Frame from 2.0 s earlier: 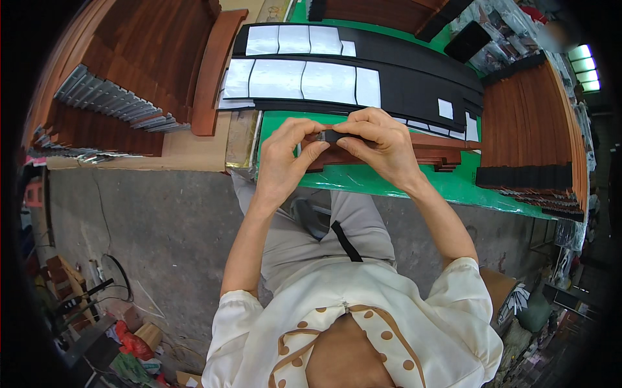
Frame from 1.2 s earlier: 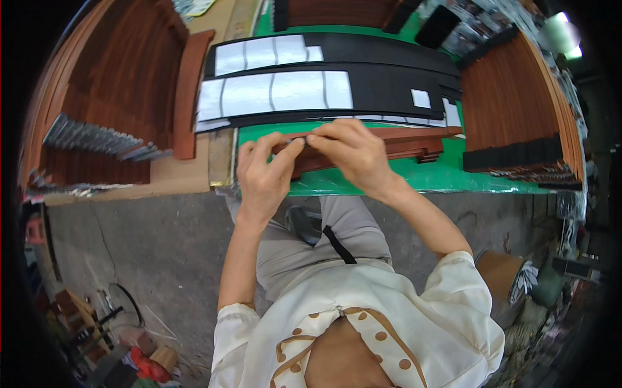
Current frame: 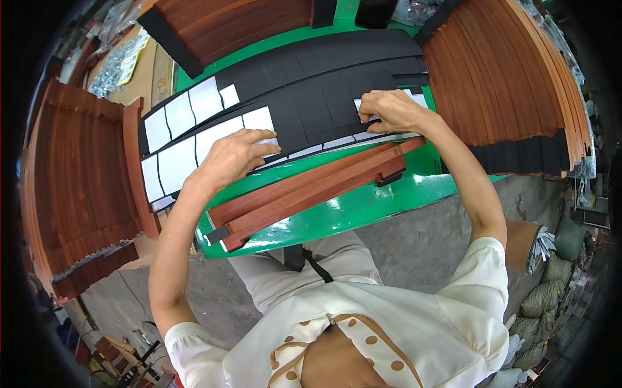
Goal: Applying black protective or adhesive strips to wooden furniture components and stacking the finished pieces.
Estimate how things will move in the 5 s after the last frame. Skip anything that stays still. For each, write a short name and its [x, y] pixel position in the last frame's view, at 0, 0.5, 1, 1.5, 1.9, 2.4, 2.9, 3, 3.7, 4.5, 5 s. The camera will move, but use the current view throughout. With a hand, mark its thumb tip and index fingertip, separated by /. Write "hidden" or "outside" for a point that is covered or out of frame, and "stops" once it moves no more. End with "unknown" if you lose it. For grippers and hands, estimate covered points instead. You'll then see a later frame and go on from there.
notched wooden slat: [321, 184] [321, 184] [321, 184] [321, 184] [321, 184] [321, 184] [308, 178] [307, 177] [305, 177] [303, 178] [300, 176]
small black adhesive pad: hidden [376, 110] [396, 86] [372, 202] [377, 236] [409, 192] [403, 137] [402, 137] [399, 140] [405, 139] [404, 138]
left hand: [262, 162]/[276, 150] [255, 163]/[271, 146] [254, 160]/[272, 143] [353, 219]/[356, 198] [363, 242]/[361, 235] [400, 209]/[388, 186] [392, 153]/[386, 138] [391, 152]/[385, 139] [393, 151]/[385, 138] [393, 149]/[386, 139] [389, 151]/[396, 138]
right hand: [372, 128]/[369, 119] [373, 128]/[367, 118] [399, 90]/[400, 83] [381, 206]/[383, 192] [391, 253]/[380, 218] [419, 197]/[421, 187] [413, 144]/[407, 134] [412, 145]/[405, 135] [408, 144]/[402, 134] [418, 139]/[414, 122] [415, 140]/[412, 125]

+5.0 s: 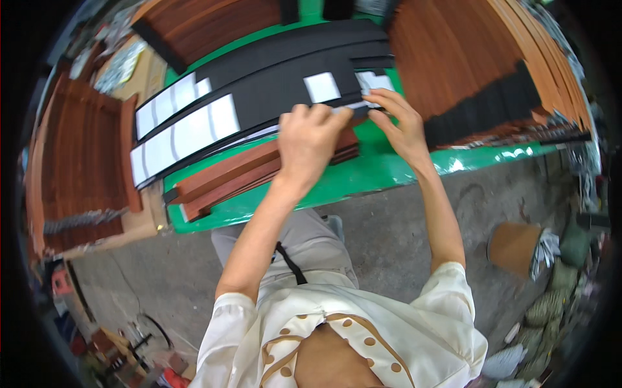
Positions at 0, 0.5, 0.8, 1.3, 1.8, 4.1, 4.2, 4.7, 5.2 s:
notched wooden slat: [267, 157] [265, 156] [289, 144] [256, 159] [242, 158] stops
notched wooden slat: [127, 153] [127, 153] [127, 153] [127, 153] [128, 144] [265, 157] [259, 158] [245, 156] [236, 157]
small black adhesive pad: [360, 113] [363, 115] [380, 110] hidden hidden hidden hidden hidden hidden
left hand: [342, 125]/[348, 112] [346, 134]/[351, 112] [188, 197]/[174, 184] [190, 206]/[178, 192] [148, 195]/[149, 185] [211, 191]/[197, 175] [203, 191]/[191, 175] stops
right hand: [374, 116]/[369, 100] [380, 111]/[373, 99] [392, 97]/[387, 96] [379, 127]/[382, 110] [401, 124]/[399, 113] [314, 140]/[305, 125] [313, 140]/[303, 125] [251, 188]/[218, 165] [253, 184]/[227, 156]

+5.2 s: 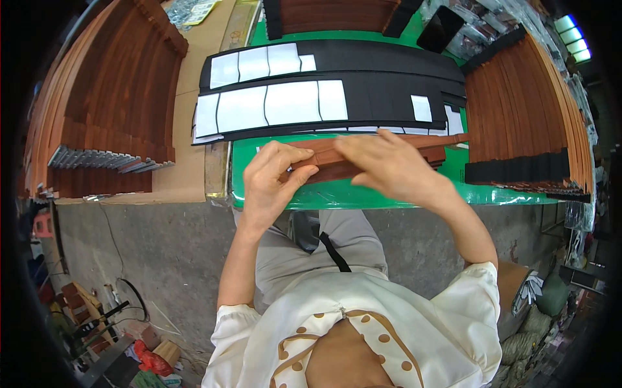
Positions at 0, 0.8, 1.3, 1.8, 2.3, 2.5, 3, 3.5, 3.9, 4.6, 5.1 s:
notched wooden slat: [374, 148] [365, 155] [365, 155] [365, 155] [365, 155] [365, 155] [379, 154] [379, 154] [382, 154] [391, 150] [390, 152]
small black adhesive pad: hidden [309, 50] [307, 51] [293, 55] [301, 138] [314, 148] [308, 156] [305, 156] [304, 156] [309, 151] [311, 154]
right hand: [362, 176]/[347, 143] [320, 55]/[317, 55] [314, 59]/[314, 57] [304, 56]/[298, 50] [315, 146]/[305, 129] [326, 160]/[318, 142] [321, 162]/[316, 147] [319, 162]/[313, 148] [318, 164]/[313, 149] [323, 165]/[319, 147] [321, 161]/[319, 147]

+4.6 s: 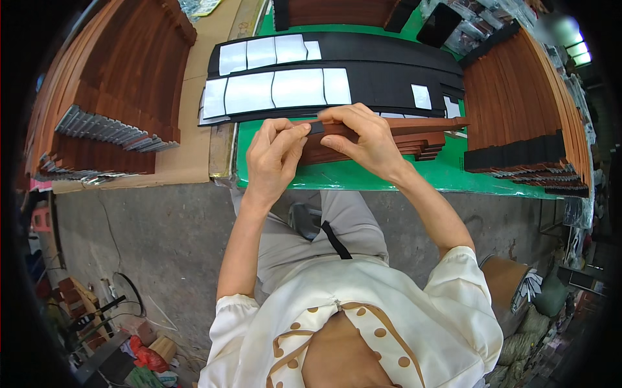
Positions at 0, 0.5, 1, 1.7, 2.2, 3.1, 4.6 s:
small black adhesive pad: [315, 127] [316, 130] [316, 129] [311, 126] [310, 128] [320, 130] [344, 127]
left hand: [304, 142]/[307, 129] [303, 142]/[306, 129] [300, 139]/[306, 125] [303, 136]/[307, 121] [305, 138]/[307, 123] [297, 146]/[299, 127] [333, 83]/[336, 58]
right hand: [328, 141]/[325, 123] [326, 137]/[325, 123] [327, 128]/[323, 119] [328, 122]/[328, 116] [330, 122]/[327, 114] [410, 108]/[405, 97] [418, 80]/[413, 85]

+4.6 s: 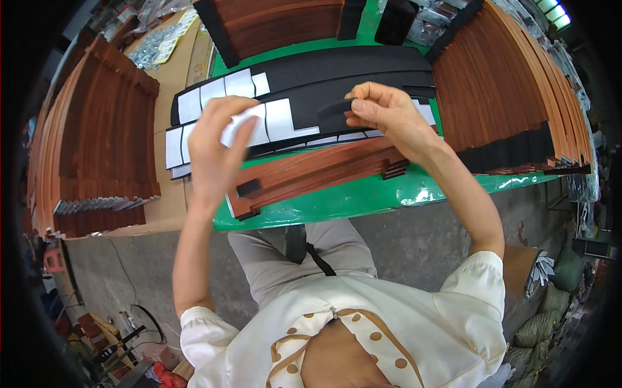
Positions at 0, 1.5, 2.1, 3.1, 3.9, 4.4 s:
notched wooden slat: [335, 165] [326, 160] [306, 167] stops
small black adhesive pad: [335, 109] [412, 149] [389, 133] stops
left hand: [260, 133]/[256, 107] [308, 177]/[317, 152] [383, 147]/[378, 134] stops
right hand: [348, 105]/[349, 109] [425, 163]/[429, 147] [406, 141]/[403, 129] [404, 140]/[401, 130] [409, 138]/[405, 125] [410, 136]/[406, 127]

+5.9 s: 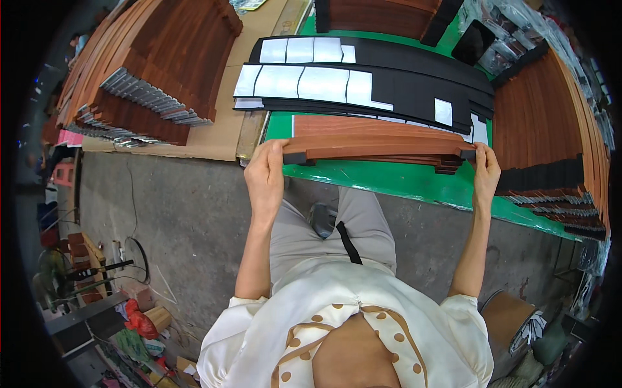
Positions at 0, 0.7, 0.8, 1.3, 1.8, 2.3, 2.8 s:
stack of wooden slats: [381, 159] [379, 150] [381, 152] [385, 151] [379, 150] [377, 146] [381, 153]
left hand: [280, 147]/[278, 139] [293, 129]/[298, 139] [296, 127]/[303, 141] [289, 146]/[287, 123] [297, 172]/[287, 116] [280, 137]/[296, 117] [283, 142]/[298, 122]
right hand: [479, 148]/[475, 144] [471, 146]/[460, 150] [471, 148]/[459, 153] [474, 189]/[474, 162] [446, 189]/[461, 146] [473, 160]/[463, 145] [473, 169]/[463, 157]

